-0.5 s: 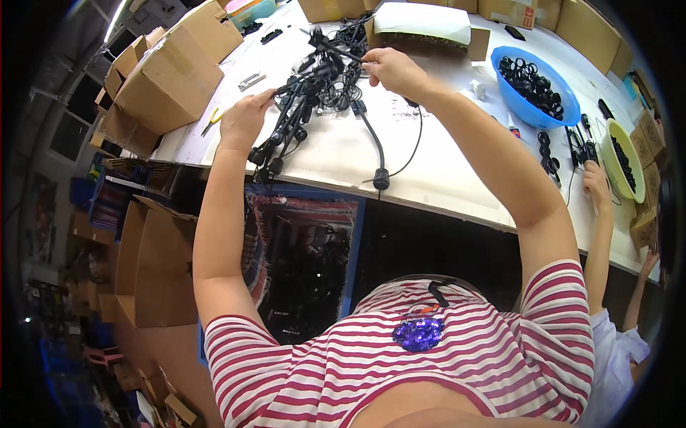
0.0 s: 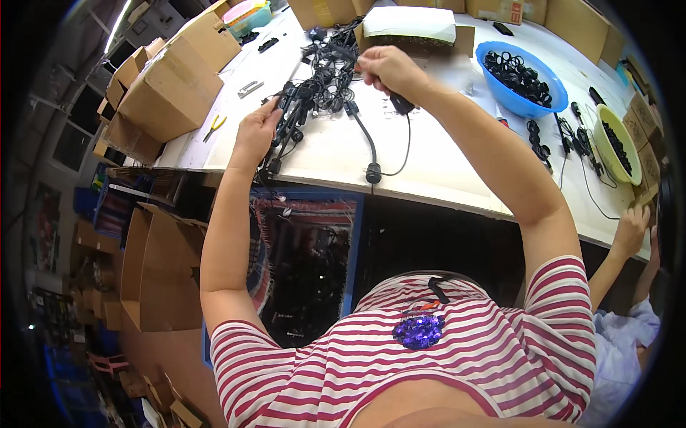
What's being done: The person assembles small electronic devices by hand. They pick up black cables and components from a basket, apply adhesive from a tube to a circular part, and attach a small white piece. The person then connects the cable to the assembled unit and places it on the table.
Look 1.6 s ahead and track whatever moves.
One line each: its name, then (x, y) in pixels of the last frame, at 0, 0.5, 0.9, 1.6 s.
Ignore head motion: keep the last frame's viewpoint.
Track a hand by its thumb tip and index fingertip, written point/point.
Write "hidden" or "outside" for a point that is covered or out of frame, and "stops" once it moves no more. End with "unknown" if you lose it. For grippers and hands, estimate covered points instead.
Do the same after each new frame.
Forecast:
black gooseneck device with cable: (364, 64) (413, 11) (323, 143) (412, 174)
black gooseneck device with cable: (281, 105) (260, 81) hidden hidden
left hand: (278, 111)/(278, 100) (260, 106)/(262, 97) (270, 116)/(307, 121) (425, 212)/(431, 200)
right hand: (362, 60)/(360, 72) (417, 13)/(407, 19) (357, 129)/(340, 118) (424, 251)/(424, 239)

